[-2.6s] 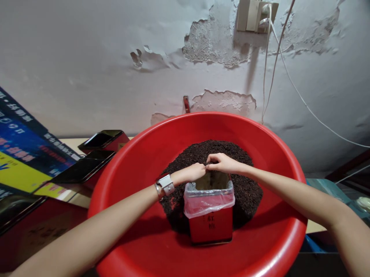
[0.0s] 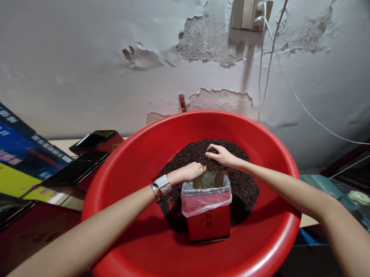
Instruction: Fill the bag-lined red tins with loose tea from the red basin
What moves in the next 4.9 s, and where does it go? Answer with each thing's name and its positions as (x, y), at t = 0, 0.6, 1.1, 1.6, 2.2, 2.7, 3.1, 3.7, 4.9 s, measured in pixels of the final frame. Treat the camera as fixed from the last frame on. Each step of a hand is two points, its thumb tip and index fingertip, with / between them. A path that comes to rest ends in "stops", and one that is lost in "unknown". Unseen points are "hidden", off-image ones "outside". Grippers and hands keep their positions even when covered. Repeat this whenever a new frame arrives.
handful of dark tea leaves: (213, 152) (206, 164) (211, 169) hidden hidden hidden hidden hidden hidden
handful of dark tea leaves: hidden hidden hidden hidden hidden (211, 153) (203, 167) (204, 173) hidden
left hand: (204, 169)/(202, 175) (199, 172)/(199, 177) (201, 173)/(200, 178) (208, 166)/(202, 174) (188, 160)/(192, 161) (186, 159)/(191, 160) (191, 157)/(194, 158) (193, 162)/(195, 163) (194, 164)/(196, 166)
right hand: (205, 153)/(207, 154) (198, 169)/(197, 168) (203, 177)/(201, 178) (211, 148)/(211, 152) (195, 166)/(193, 158) (207, 153)/(209, 154) (196, 170)/(199, 172) (203, 179)/(200, 177) (218, 182)/(210, 170)

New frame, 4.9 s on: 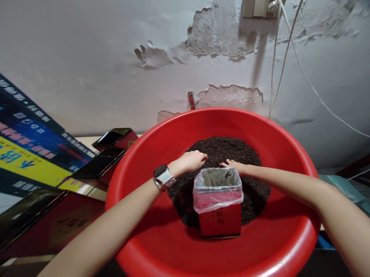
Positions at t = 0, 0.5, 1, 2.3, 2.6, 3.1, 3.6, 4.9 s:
handful of dark tea leaves: hidden (225, 155) (215, 161) hidden hidden hidden hidden hidden
handful of dark tea leaves: hidden hidden hidden hidden (203, 141) (213, 159) (214, 164) (212, 165)
left hand: (204, 161)/(206, 162) (202, 161)/(206, 162) (202, 164)/(204, 165) (203, 158)/(200, 156) (211, 141)/(209, 143) (218, 163)/(215, 159) (217, 169)/(217, 166) (216, 167)/(214, 168)
right hand: (227, 180)/(219, 167) (223, 161)/(220, 154) (215, 169)/(207, 163) (222, 149)/(225, 152) (226, 150)/(227, 152) (231, 172)/(229, 162) stops

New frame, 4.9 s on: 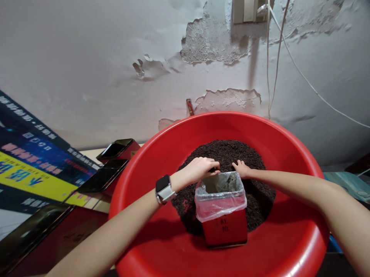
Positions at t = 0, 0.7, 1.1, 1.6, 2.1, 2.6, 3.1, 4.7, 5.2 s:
handful of dark tea leaves: hidden hidden (225, 148) (217, 157) (215, 167) (217, 170) (220, 175) hidden hidden
left hand: (218, 172)/(216, 172) (216, 163)/(213, 165) (213, 162)/(211, 164) (207, 165)/(207, 166) (206, 165)/(208, 165) (209, 166)/(208, 167) (209, 166)/(207, 167) (226, 194)/(229, 192) (225, 180)/(232, 177)
right hand: (232, 175)/(232, 165) (229, 170)/(233, 172) (220, 147)/(220, 149) (209, 156)/(210, 160) (206, 163)/(208, 169) (209, 164)/(216, 173) (212, 171)/(215, 179) unknown

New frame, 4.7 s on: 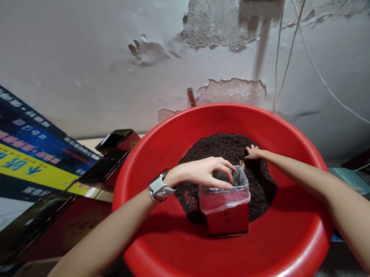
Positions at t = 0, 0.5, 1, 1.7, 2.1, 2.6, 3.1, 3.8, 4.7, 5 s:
handful of dark tea leaves: hidden hidden hidden (221, 154) (221, 168) (224, 176) hidden hidden hidden hidden
left hand: (230, 189)/(233, 186) (230, 175)/(236, 172) (220, 155)/(224, 150) (212, 148)/(214, 150) (212, 151)/(216, 152) (207, 147)/(211, 146) (209, 167)/(207, 158) (207, 169)/(204, 167) (233, 156)/(230, 160) (233, 156)/(227, 164)

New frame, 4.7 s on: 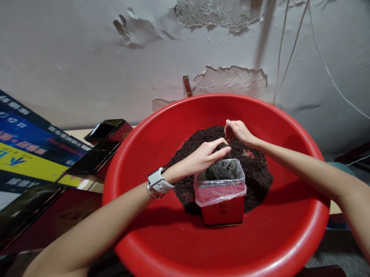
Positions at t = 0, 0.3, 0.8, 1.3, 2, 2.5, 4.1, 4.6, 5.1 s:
handful of dark tea leaves: (219, 148) (218, 151) (216, 164) hidden hidden hidden hidden hidden hidden
handful of dark tea leaves: hidden hidden hidden hidden (227, 139) (220, 156) hidden hidden hidden
handful of dark tea leaves: hidden hidden hidden hidden hidden hidden hidden (213, 146) (233, 136)
left hand: (230, 149)/(227, 153) (230, 149)/(224, 158) (229, 150)/(224, 160) (227, 148)/(225, 159) (220, 136)/(219, 147) (209, 120)/(212, 134) (204, 119)/(206, 131) (204, 121)/(206, 131) (205, 122)/(205, 131)
right hand: (224, 119)/(225, 134) (223, 126)/(225, 137) (236, 169)/(243, 159) (234, 170)/(233, 157) (218, 141)/(219, 141) (213, 152)/(213, 155) unknown

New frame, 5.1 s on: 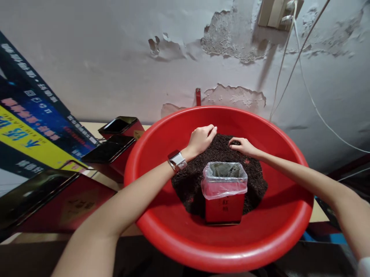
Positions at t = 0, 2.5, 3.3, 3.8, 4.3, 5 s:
handful of dark tea leaves: hidden hidden (226, 149) (229, 157) stops
left hand: (216, 129)/(215, 136) (214, 163)/(210, 161) (234, 154)/(230, 149) (238, 163)/(236, 158) (238, 164)/(236, 160) (238, 163)/(236, 161)
right hand: (230, 148)/(228, 147) (231, 143)/(231, 148) (234, 170)/(231, 160) (234, 169)/(231, 161) (235, 170)/(232, 161) (233, 170)/(229, 158)

